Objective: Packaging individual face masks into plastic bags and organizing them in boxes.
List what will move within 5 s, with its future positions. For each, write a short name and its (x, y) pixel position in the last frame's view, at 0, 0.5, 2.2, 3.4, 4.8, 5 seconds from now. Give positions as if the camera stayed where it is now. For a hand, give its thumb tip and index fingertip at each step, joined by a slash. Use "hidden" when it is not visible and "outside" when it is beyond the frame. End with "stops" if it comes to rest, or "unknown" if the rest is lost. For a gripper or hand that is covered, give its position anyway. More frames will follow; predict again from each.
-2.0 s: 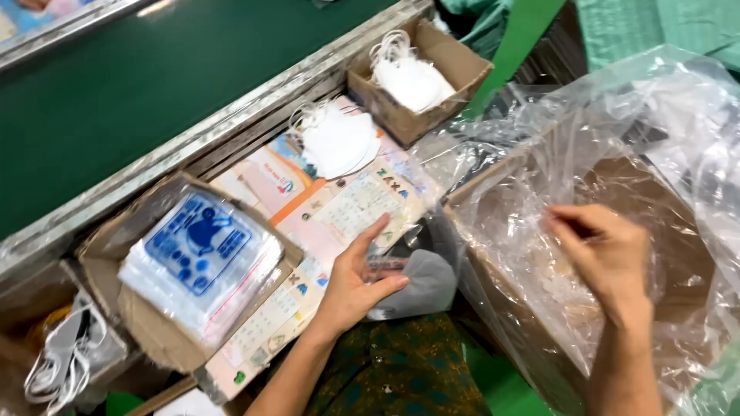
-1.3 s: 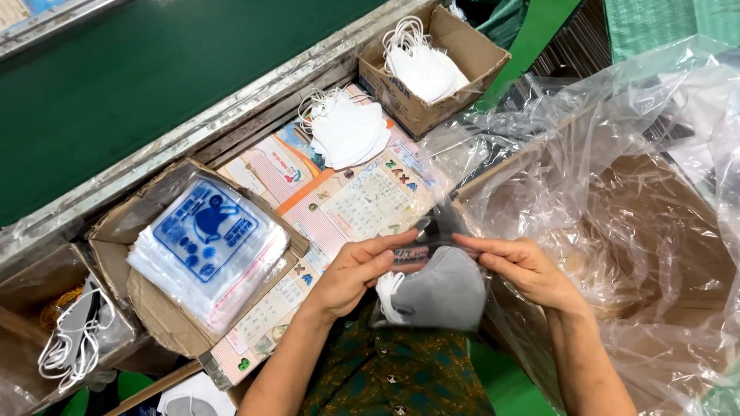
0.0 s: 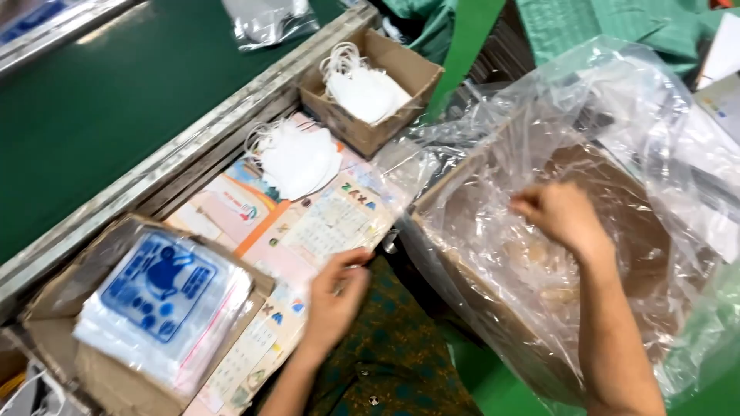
stack of grey masks: hidden hidden (44, 208) (299, 294) (338, 265) (337, 272)
left hand: (363, 273)/(362, 251) (461, 294)/(445, 231) (47, 253)/(13, 235) (297, 327)/(281, 304) (194, 328)/(188, 325) (183, 324)/(183, 324)
right hand: (506, 204)/(511, 198) (430, 234)/(427, 229) unknown

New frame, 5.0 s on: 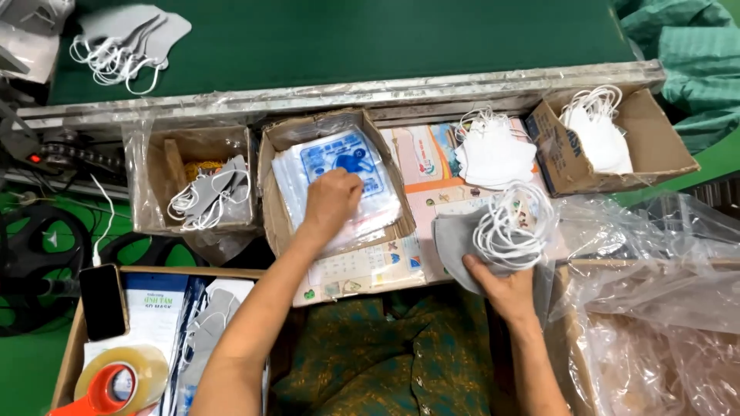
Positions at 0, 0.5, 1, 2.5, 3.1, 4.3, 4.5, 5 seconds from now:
stack of grey masks: (488, 240) (468, 228) (468, 244) (463, 306) (465, 325) (476, 331) (477, 347) (468, 287)
clear printed plastic bag: (343, 179) (403, 196) (463, 256) (466, 295) (467, 314) (478, 324) (480, 339) (470, 281)
left hand: (359, 188)/(358, 188) (412, 205)/(410, 202) (477, 283)/(491, 251) (486, 289)/(504, 259) (496, 300)/(513, 252) (489, 295)/(507, 261) (459, 276)/(484, 265) (428, 230)/(414, 224)
right hand: (470, 264)/(484, 244) (451, 245)/(459, 232) (498, 260)/(498, 244) (511, 300)/(509, 283) (528, 267)/(534, 249) (555, 324)/(543, 293) (558, 329)/(541, 304) (518, 252)/(535, 260)

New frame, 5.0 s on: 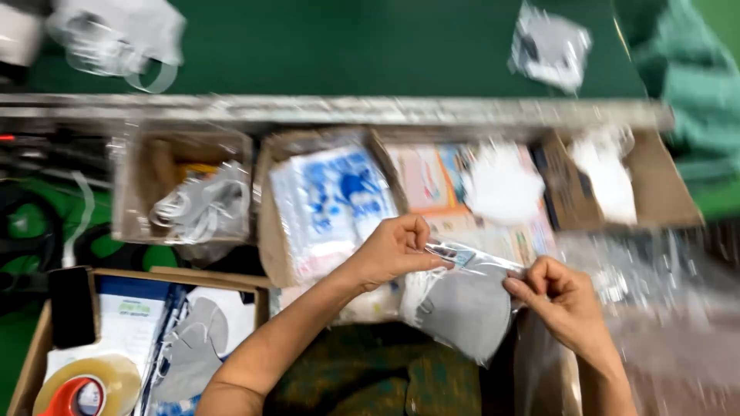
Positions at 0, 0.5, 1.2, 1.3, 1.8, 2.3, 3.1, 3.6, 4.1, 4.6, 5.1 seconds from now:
stack of grey masks: (460, 306) (602, 52) stops
clear printed plastic bag: (462, 300) (601, 53) stops
stack of grey masks: (118, 32) (118, 32) (236, 19) (270, 21) (474, 251) (552, 279) (482, 302) (482, 328) (516, 292) (481, 291) (519, 312)
clear printed plastic bag: hidden hidden hidden hidden hidden hidden hidden hidden (359, 204) (412, 231) (487, 308)
left hand: (435, 254)/(421, 247) (325, 126)/(317, 101) (257, 48)/(242, 20) (275, 50)/(273, 35) (444, 247)/(441, 213) (469, 312)/(467, 261) (465, 307)/(459, 251) (459, 327)/(468, 310) (380, 229)/(380, 221) (428, 239)/(427, 239) (476, 298)/(480, 251)
right hand: (522, 284)/(539, 294) (529, 133)/(532, 114) (490, 230)/(482, 221) (492, 233)/(486, 223) (484, 257)/(490, 219) (550, 279)/(567, 261) (470, 305)/(472, 275) (458, 300)/(472, 250) (480, 307)/(494, 280) (451, 309)/(468, 278) (490, 297)/(516, 278)

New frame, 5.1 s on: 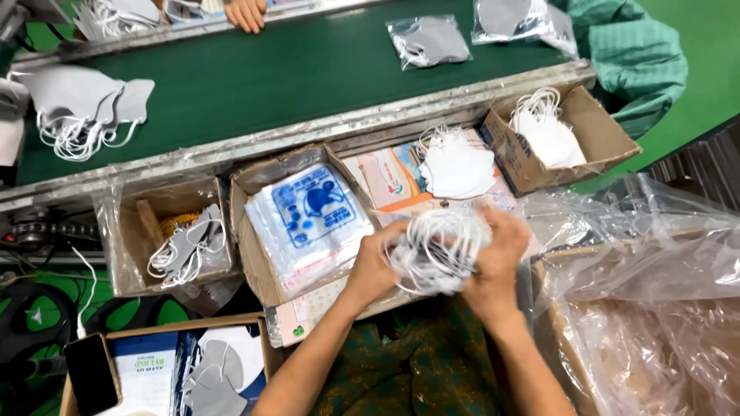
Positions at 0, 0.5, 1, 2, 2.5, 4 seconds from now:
stack of grey masks: (439, 251) (445, 299) (447, 311) (502, 303) (506, 301) (411, 269)
clear printed plastic bag: (434, 263) (445, 310) (447, 322) (503, 296) (506, 293) (413, 266)
left hand: (426, 259)/(419, 218) (431, 280)/(423, 209) (451, 299)/(456, 266) (466, 308)/(476, 251) (472, 321)/(480, 257) (383, 249)/(383, 258)
right hand: (431, 253)/(444, 228) (468, 296)/(479, 271) (463, 296)/(463, 278) (491, 266)/(493, 250) (716, 290)/(699, 288) (501, 270)/(502, 277)

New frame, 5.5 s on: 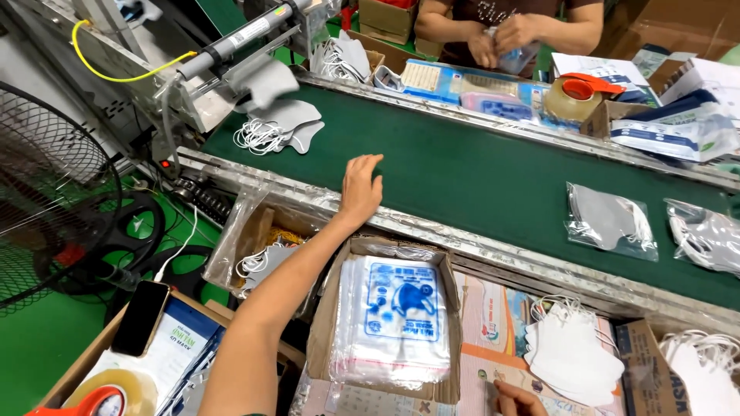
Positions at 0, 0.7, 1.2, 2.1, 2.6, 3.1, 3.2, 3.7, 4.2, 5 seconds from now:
stack of grey masks: (281, 125) (342, 133) (461, 238) outside outside outside outside outside outside outside
clear printed plastic bag: hidden hidden hidden hidden hidden hidden hidden hidden (421, 311) (493, 401)
left hand: (378, 176)/(380, 156) (373, 164)/(345, 119) (455, 253)/(452, 235) outside outside/(527, 396) outside/(529, 379) outside/(541, 394) outside (435, 327)/(433, 327) outside/(516, 392)

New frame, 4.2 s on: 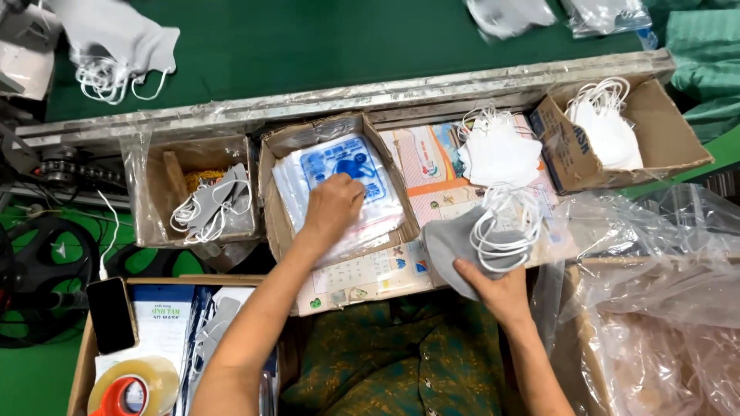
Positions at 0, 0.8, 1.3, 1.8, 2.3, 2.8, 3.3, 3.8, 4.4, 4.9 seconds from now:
stack of grey masks: (480, 239) (482, 230) (493, 265) (477, 274) (481, 302) (480, 331) (499, 335) (493, 298) (513, 299) (494, 315)
clear printed plastic bag: (343, 185) (420, 223) (487, 273) (472, 288) (477, 307) (483, 318) (501, 324) (496, 284) (515, 283) (496, 304)
left hand: (361, 193)/(360, 193) (435, 240)/(434, 206) (478, 281)/(491, 247) (473, 289)/(480, 264) (473, 304)/(488, 272) (488, 299)/(508, 266) (497, 309)/(518, 253) (479, 274)/(471, 218) (503, 274)/(501, 229) (463, 262)/(485, 248)
right hand: (460, 267)/(475, 241) (463, 253)/(469, 236) (504, 277)/(510, 265) (489, 286)/(489, 268) (502, 290)/(505, 276) (510, 299)/(511, 290) (530, 265)/(532, 249) outside (576, 297)/(585, 250) (554, 298)/(538, 274)

